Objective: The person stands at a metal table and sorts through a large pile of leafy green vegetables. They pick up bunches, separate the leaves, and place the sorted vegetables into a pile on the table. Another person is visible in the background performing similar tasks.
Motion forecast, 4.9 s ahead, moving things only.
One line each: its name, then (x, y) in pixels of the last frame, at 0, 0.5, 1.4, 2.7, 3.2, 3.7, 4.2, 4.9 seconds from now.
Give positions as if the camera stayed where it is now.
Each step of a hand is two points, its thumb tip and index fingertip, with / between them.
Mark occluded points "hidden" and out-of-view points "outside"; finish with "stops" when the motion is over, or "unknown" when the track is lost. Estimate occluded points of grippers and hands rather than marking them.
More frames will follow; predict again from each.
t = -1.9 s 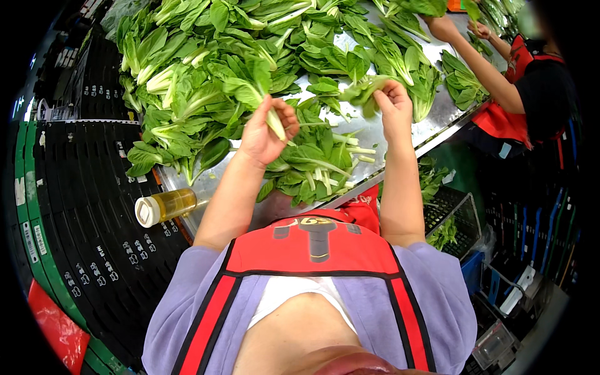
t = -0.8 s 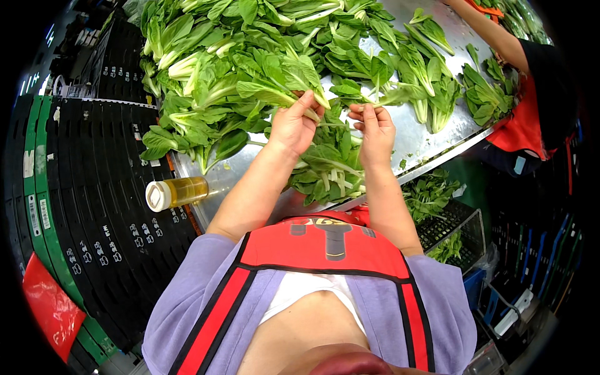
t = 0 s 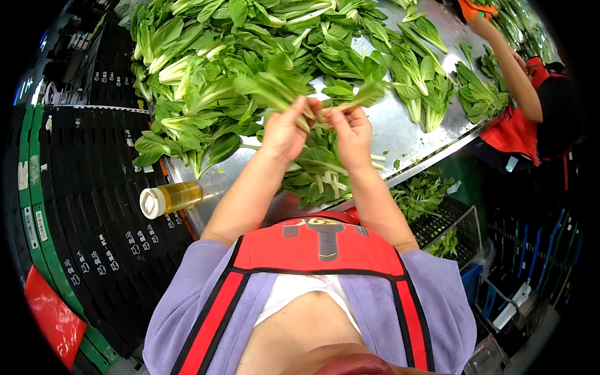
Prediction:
bunch of bok choy: (275, 92) (253, 90) (284, 88) (276, 100) (277, 101) (277, 90) (275, 86) (259, 87)
left hand: (300, 100)/(307, 97) (272, 98)/(281, 95) (322, 109)/(326, 101) (303, 113)/(303, 106) (308, 108)/(311, 100) (313, 113)/(318, 102) (300, 103)/(301, 93) (287, 99)/(286, 87)
right hand: (331, 113)/(329, 112) (368, 102)/(373, 97) (328, 125)/(333, 115) (382, 85)/(384, 83) (343, 111)/(338, 105) (320, 125)/(319, 120) (312, 119)/(312, 116) (315, 116)/(314, 114)

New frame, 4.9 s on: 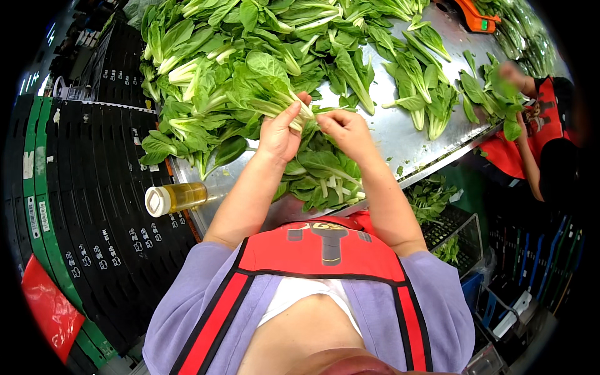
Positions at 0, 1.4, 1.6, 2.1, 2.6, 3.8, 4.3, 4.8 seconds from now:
bunch of bok choy: (269, 91) (280, 99) (283, 93) (285, 99) (279, 105) (369, 47) (460, 30) (439, 33)
left hand: (296, 104)/(295, 92) (315, 116)/(309, 108) (329, 115)/(322, 100) (313, 117)/(315, 100) (308, 110)/(312, 102) (324, 128)/(301, 82) (315, 112)/(298, 83) (314, 112)/(303, 90)
right hand: (322, 121)/(322, 120) (351, 114)/(357, 113) (327, 127)/(334, 125) (357, 133)/(364, 124) (333, 122)/(340, 115) (362, 80)/(360, 78) (458, 45)/(473, 42) (451, 58)/(453, 57)

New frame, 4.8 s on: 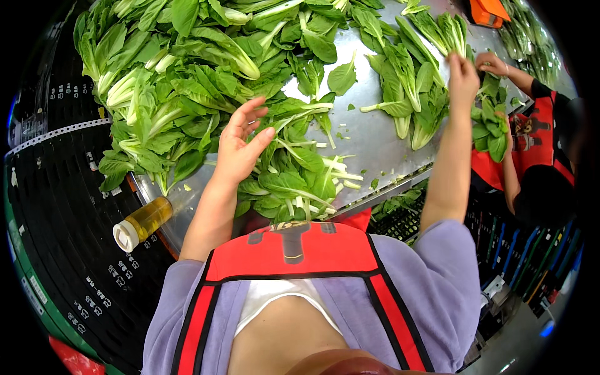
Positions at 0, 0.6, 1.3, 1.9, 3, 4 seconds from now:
bunch of bok choy: (448, 36) (462, 53) (462, 53) hidden hidden hidden
bunch of bok choy: (405, 77) (411, 81) (310, 138) (267, 148) (285, 132) (273, 156)
left hand: (274, 133)/(261, 101) (296, 163)/(292, 134) (304, 147)/(306, 136) (306, 158)/(304, 142) (301, 162)/(299, 129) (298, 168)/(309, 129)
right hand: (451, 58)/(452, 55) (409, 97)/(425, 97) (324, 170)/(332, 159) (318, 167)/(322, 157) (312, 166)/(306, 153) (310, 183)/(320, 176)

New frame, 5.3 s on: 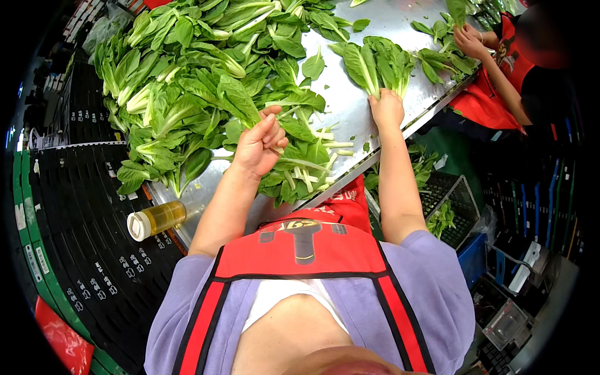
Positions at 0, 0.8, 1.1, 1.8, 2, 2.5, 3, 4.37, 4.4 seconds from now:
bunch of bok choy: (244, 105) (236, 92) (241, 92) (270, 116) (242, 105) (241, 94) (264, 90) (243, 102) (243, 102)
long head of bok choy: (362, 67) (300, 72) (292, 72) (342, 72) (297, 82) (260, 84) hidden hidden hidden
left hand: (269, 119)/(275, 113) (277, 111)/(272, 103) (284, 116)/(277, 109) (281, 144)/(279, 136) (280, 121)/(283, 114) (268, 109)/(275, 98) (268, 110)/(280, 104) (267, 110)/(272, 102) (261, 109)/(267, 102)
right hand: (373, 95)/(383, 92) (289, 119)/(295, 107) (289, 124)/(299, 110) (316, 104)/(314, 100) (294, 124)/(298, 116) (284, 123)/(288, 114) (292, 128)/(301, 111) (298, 119)/(297, 116) (305, 115)/(303, 113)

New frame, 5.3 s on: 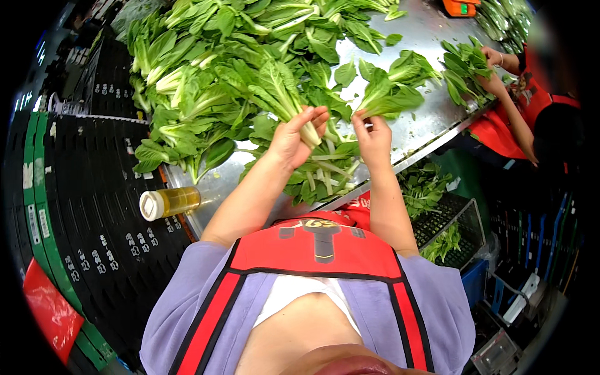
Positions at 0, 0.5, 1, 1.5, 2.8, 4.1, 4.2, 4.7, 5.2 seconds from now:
bunch of bok choy: (281, 98) (271, 101) (279, 97) (283, 100) (275, 98) (273, 95) (275, 96) (281, 93) (264, 91)
leafy head of bok choy: (386, 84) (386, 84) (393, 86) (396, 75) (396, 75) (409, 72) (410, 70) (323, 71) (282, 76)
left hand: (308, 110)/(309, 109) (289, 108)/(296, 108) (306, 116)/(308, 113) (316, 115)/(318, 107) (291, 104)/(304, 99) (291, 109)/(299, 98) (294, 112)/(303, 102) (312, 107)/(312, 101) (298, 102)/(296, 92)
right hand: (359, 118)/(361, 117) (323, 140)/(329, 137) (364, 106)/(372, 116) (329, 117)/(336, 111) (310, 118)/(308, 114) (368, 84)/(378, 79) (372, 81)/(382, 79) (337, 111)/(354, 81) (330, 111)/(330, 111)

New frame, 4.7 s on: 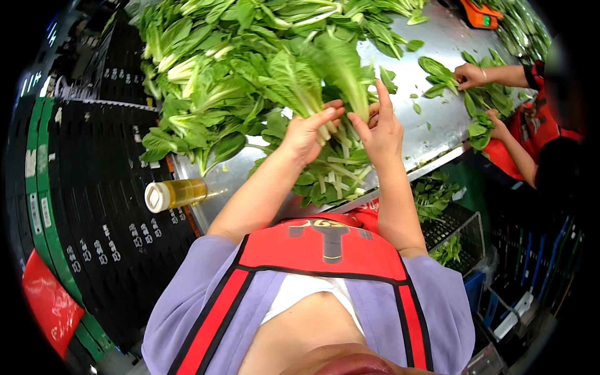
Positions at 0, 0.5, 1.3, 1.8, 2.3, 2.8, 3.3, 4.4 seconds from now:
bunch of bok choy: (298, 92) (281, 89) (282, 89) (276, 93) (283, 100) (297, 84) (313, 89) (285, 86)
leafy head of bok choy: (345, 75) (302, 77) (311, 71) (321, 70) (347, 69) (306, 70) (340, 79) hidden
left hand: (330, 110)/(329, 103) (316, 104)/(314, 92) (311, 107)/(318, 100) (305, 106)/(317, 99) (313, 108)/(318, 105) (317, 106)/(330, 100) (331, 125)/(333, 108) (308, 105)/(309, 92)
right hand: (354, 116)/(375, 87) (347, 116)/(347, 115) (325, 123)/(331, 119) (328, 119)/(329, 118) (349, 115)/(360, 112) (324, 125)/(333, 111) (352, 94)/(360, 75) (355, 113)/(370, 87)

